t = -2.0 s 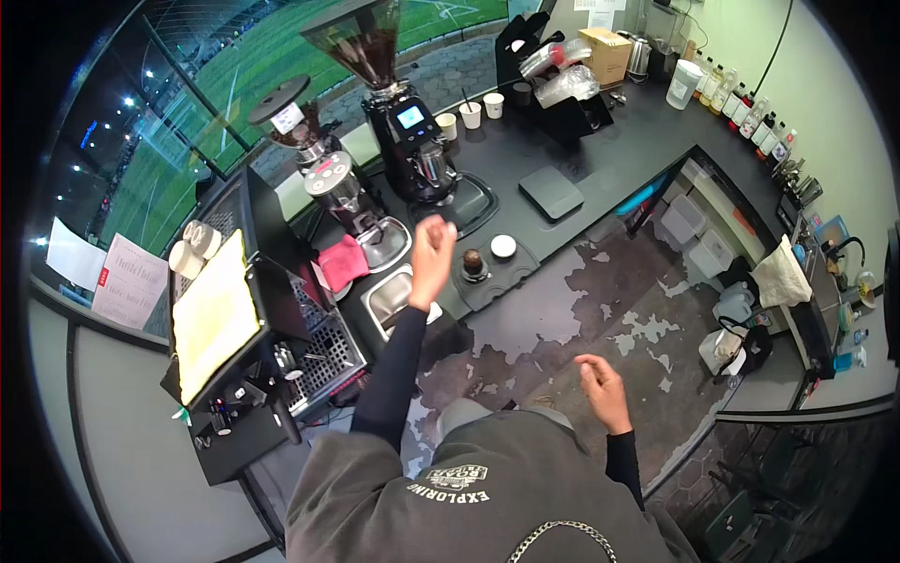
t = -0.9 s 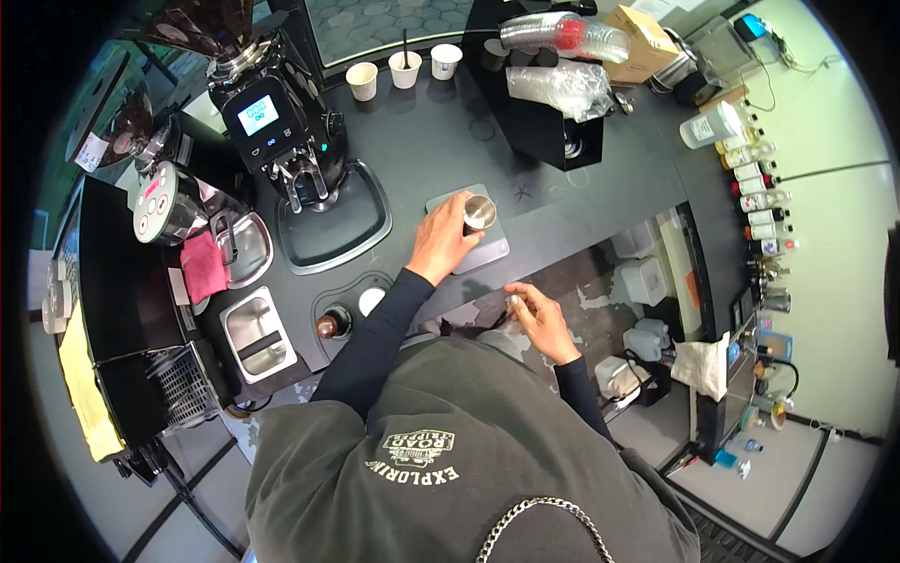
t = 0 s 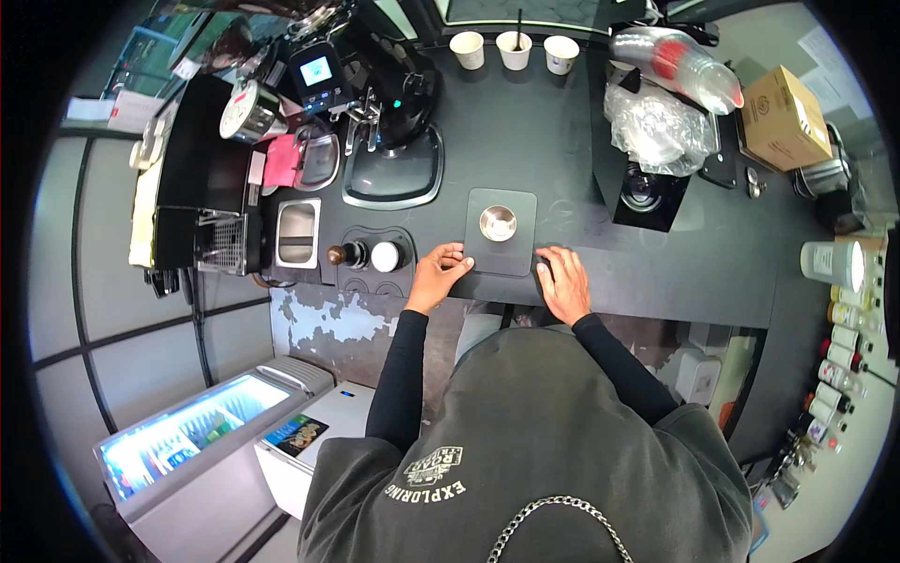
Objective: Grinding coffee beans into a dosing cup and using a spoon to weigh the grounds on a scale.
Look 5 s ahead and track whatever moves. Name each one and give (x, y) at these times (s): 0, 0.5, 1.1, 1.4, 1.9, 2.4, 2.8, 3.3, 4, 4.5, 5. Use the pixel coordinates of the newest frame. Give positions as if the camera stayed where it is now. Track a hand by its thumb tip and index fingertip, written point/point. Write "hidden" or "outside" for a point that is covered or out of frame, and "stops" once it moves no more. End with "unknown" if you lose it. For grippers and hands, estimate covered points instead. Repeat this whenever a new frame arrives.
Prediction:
sliding glass window pane with menu sheets: (197, 35) (197, 35) (197, 35) (197, 35) (197, 35) (189, 1) outside hidden hidden outside hidden
left hand: (471, 262)/(460, 249) (457, 245)/(464, 241) (460, 245)/(471, 235) (457, 247)/(466, 235) (477, 272)/(456, 247) (432, 278)/(429, 255) (457, 316)/(448, 313) (459, 310)/(447, 312) (447, 315)/(436, 319) (433, 316)/(424, 322) (414, 316)/(411, 328)
right hand: (539, 267)/(542, 252) (544, 260)/(550, 246) (568, 250)/(570, 239) (577, 229)/(574, 220) unknown

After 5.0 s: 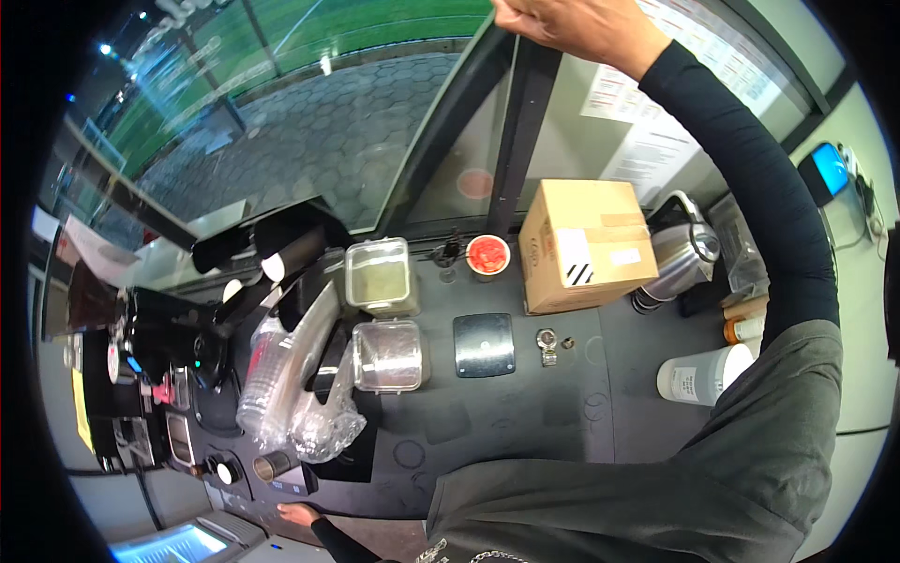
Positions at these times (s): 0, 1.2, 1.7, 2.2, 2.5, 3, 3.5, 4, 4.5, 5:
sliding glass window pane with menu sheets: (239, 91) hidden hidden hidden outside outside hidden hidden hidden hidden
left hand: (273, 504)/(280, 509) (311, 518)/(314, 520) (321, 500)/(327, 483) (321, 491)/(323, 482) (325, 491)/(327, 484) (329, 494)/(331, 487) (312, 486)/(326, 481) (333, 512)/(343, 509) outside (267, 494)/(275, 481)

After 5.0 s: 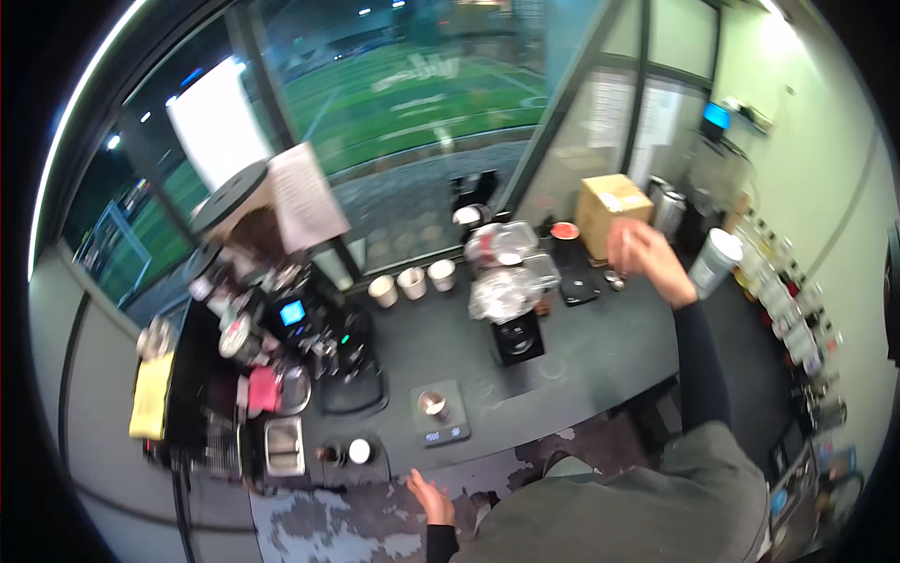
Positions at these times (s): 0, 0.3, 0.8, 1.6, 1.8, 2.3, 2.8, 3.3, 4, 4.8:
sliding glass window pane with menu sheets: (408, 113) (408, 113) (404, 107) (393, 115) (391, 116) (398, 116) (396, 112) (396, 112) (395, 99) (399, 118)
left hand: (406, 469)/(405, 470) (412, 473)/(420, 474) (418, 485)/(423, 484) (426, 487)/(433, 487) (424, 487)/(429, 484) (428, 490)/(434, 484) (424, 475)/(424, 476) (416, 468)/(421, 470) (419, 478)/(422, 482) (425, 485)/(431, 487)
right hand: (627, 238)/(614, 233) (654, 124)/(652, 127) (647, 110)/(651, 122) (641, 112)/(644, 134) (641, 111)/(644, 132) (641, 111)/(646, 135) (653, 98)/(652, 94) (658, 113)/(646, 117) (628, 101)/(626, 105) (634, 102)/(642, 117)

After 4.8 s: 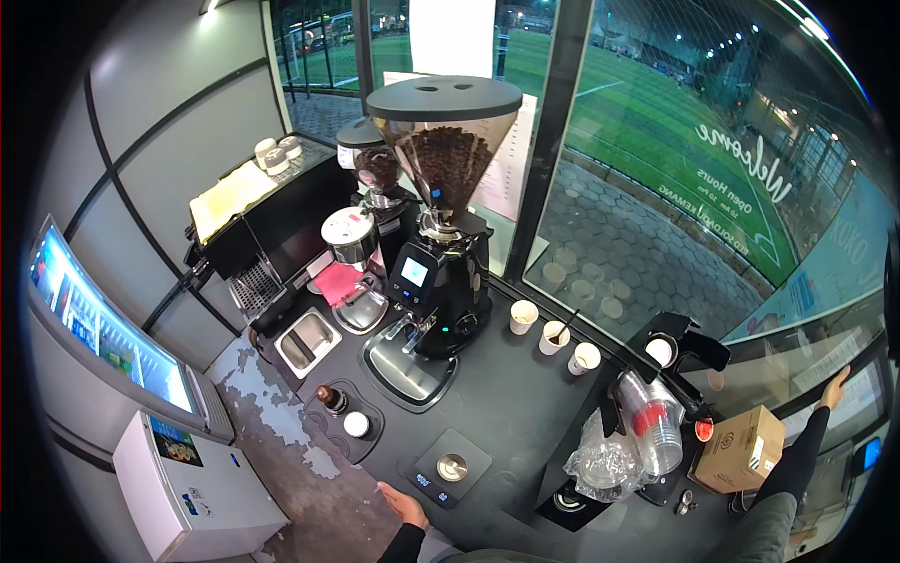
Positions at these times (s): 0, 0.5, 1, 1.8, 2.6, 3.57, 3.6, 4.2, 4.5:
stainless steel dosing cup: (451, 467) (451, 467) (451, 467) (451, 467) (451, 467) (451, 467) (451, 467) (405, 414) (398, 333)
sliding glass window pane with menu sheets: (675, 169) (678, 165) (673, 164) (677, 153) (568, 235) stops
left hand: (378, 484)/(382, 482) (381, 482)/(384, 482) (375, 480)/(377, 477) (372, 474)/(374, 471) (371, 470)/(371, 465) (405, 478)/(402, 458) (410, 481)/(405, 459) (412, 439)/(395, 407) (403, 355)/(386, 324)
right hand: (847, 364)/(838, 378) (842, 353)/(836, 368) (842, 361)/(850, 369) (833, 366)/(832, 378) (841, 366)/(840, 370) (453, 493)/(488, 456) (451, 489)/(486, 454) (442, 472)/(461, 441) (466, 434)/(472, 423)

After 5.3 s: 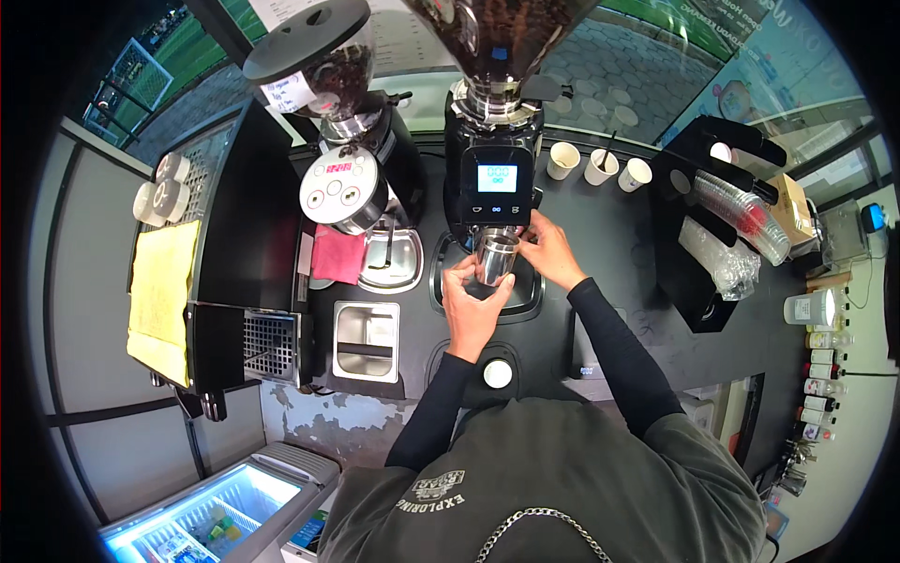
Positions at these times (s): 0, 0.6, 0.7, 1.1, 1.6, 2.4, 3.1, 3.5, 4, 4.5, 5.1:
left hand: (507, 279)/(472, 270) (510, 263)/(458, 232) (511, 264)/(457, 230) (503, 263)/(451, 226) (478, 236)/(446, 204) (492, 275)/(470, 254) stops

